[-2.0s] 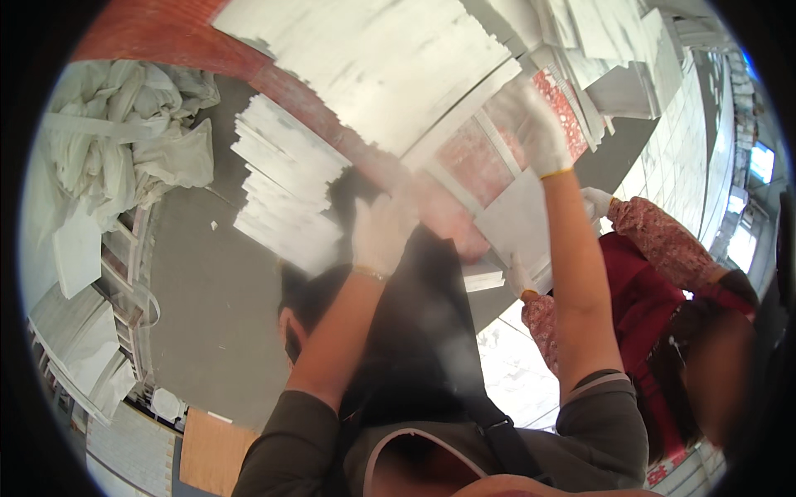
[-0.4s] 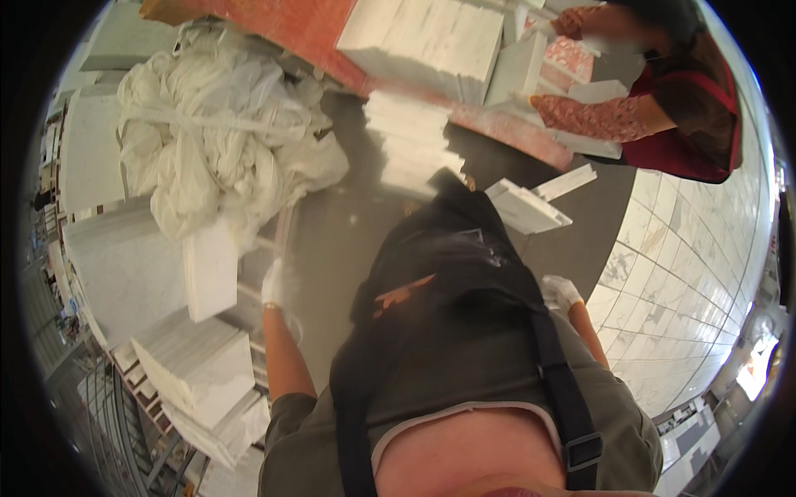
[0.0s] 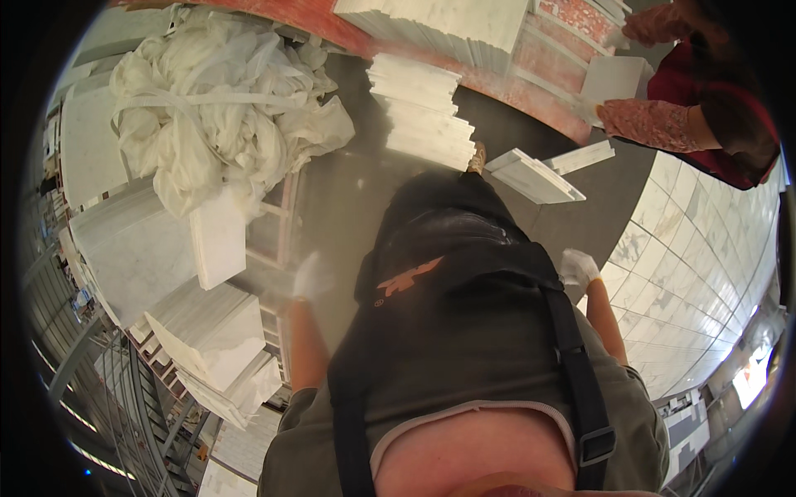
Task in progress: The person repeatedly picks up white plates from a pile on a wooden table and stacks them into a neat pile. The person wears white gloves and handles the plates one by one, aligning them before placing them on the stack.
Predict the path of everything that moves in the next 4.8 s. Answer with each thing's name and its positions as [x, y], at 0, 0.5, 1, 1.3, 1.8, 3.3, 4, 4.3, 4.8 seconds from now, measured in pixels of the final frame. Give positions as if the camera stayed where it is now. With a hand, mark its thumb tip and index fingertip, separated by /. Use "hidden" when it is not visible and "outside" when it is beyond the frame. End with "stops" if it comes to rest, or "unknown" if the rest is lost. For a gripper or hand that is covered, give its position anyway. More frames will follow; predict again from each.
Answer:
left hand: [313, 253]/[322, 256] [271, 234]/[280, 232] [276, 245]/[283, 242] [302, 246]/[306, 247] [324, 264]/[326, 264] [499, 186]/[485, 157] [511, 168]/[496, 159] [497, 133]/[487, 129] [505, 135]/[501, 140]
right hand: [560, 270]/[563, 262] [490, 311]/[489, 303] [477, 322]/[480, 313] [460, 355]/[468, 347] [467, 353]/[469, 348] [570, 272]/[568, 269] [551, 195]/[559, 193] [558, 200]/[561, 195] [550, 212]/[553, 209]

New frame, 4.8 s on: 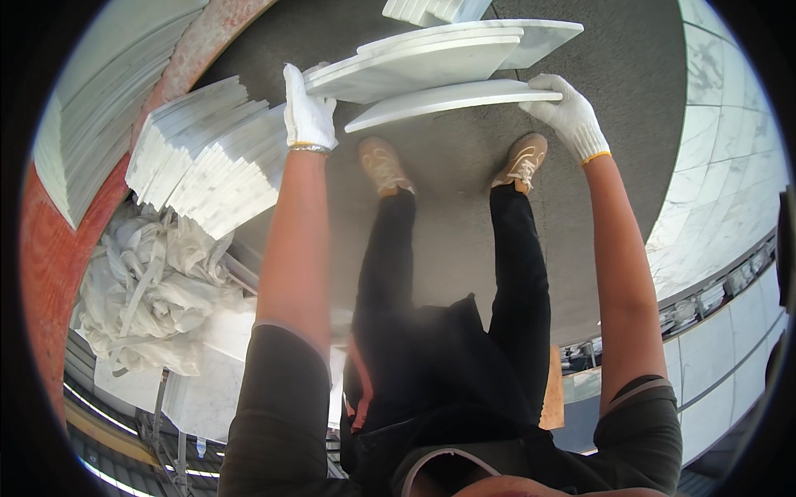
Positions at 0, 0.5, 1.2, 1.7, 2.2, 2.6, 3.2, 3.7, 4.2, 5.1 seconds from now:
stack of white marble tiles: [435, 75] [438, 115] [443, 138] [463, 149] [485, 126] [495, 105] [482, 65] [485, 72] [480, 96] [471, 57]
left hand: [288, 67]/[316, 64] [326, 130]/[341, 121] [373, 150]/[384, 151] [402, 171]/[410, 162] [424, 132]/[430, 135] [407, 105]/[399, 105] [344, 38]/[369, 47] [361, 76]/[374, 93] [415, 133]/[418, 130] [333, 52]/[363, 42]
right hand: [525, 104]/[533, 89] [551, 115]/[540, 113] [502, 131]/[511, 125] [528, 144]/[534, 131] [555, 120]/[555, 119] [606, 93]/[580, 99] [597, 50]/[575, 62] [588, 83]/[574, 81] [572, 120]/[569, 106] [535, 60]/[540, 26]

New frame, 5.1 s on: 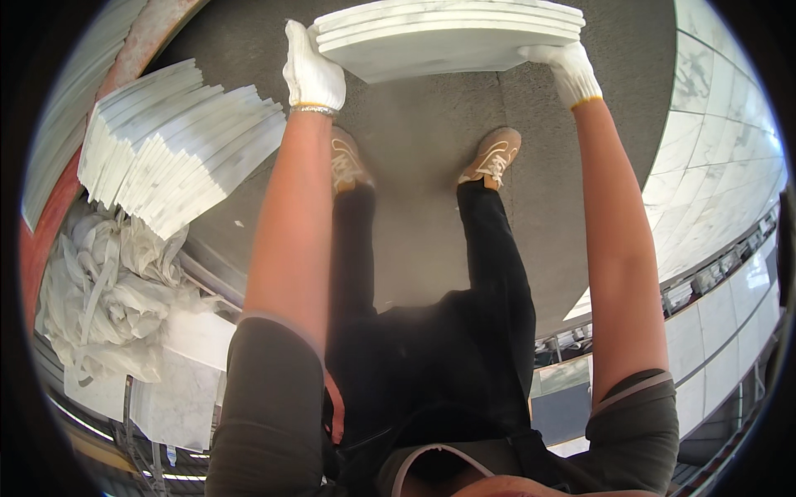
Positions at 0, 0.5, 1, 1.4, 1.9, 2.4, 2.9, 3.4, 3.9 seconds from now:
stack of white marble tiles: [448, 40] [452, 79] [448, 151] [521, 375] [622, 454] [713, 417] hidden hidden hidden
left hand: [292, 29]/[328, 20] [320, 53]/[365, 50] [307, 122]/[326, 111] [313, 374]/[363, 290] unknown
right hand: [520, 48]/[529, 13] [515, 71]/[521, 64] [542, 156]/[539, 130] [649, 340]/[633, 303] [678, 421]/[671, 382] [728, 402]/[727, 365] unknown

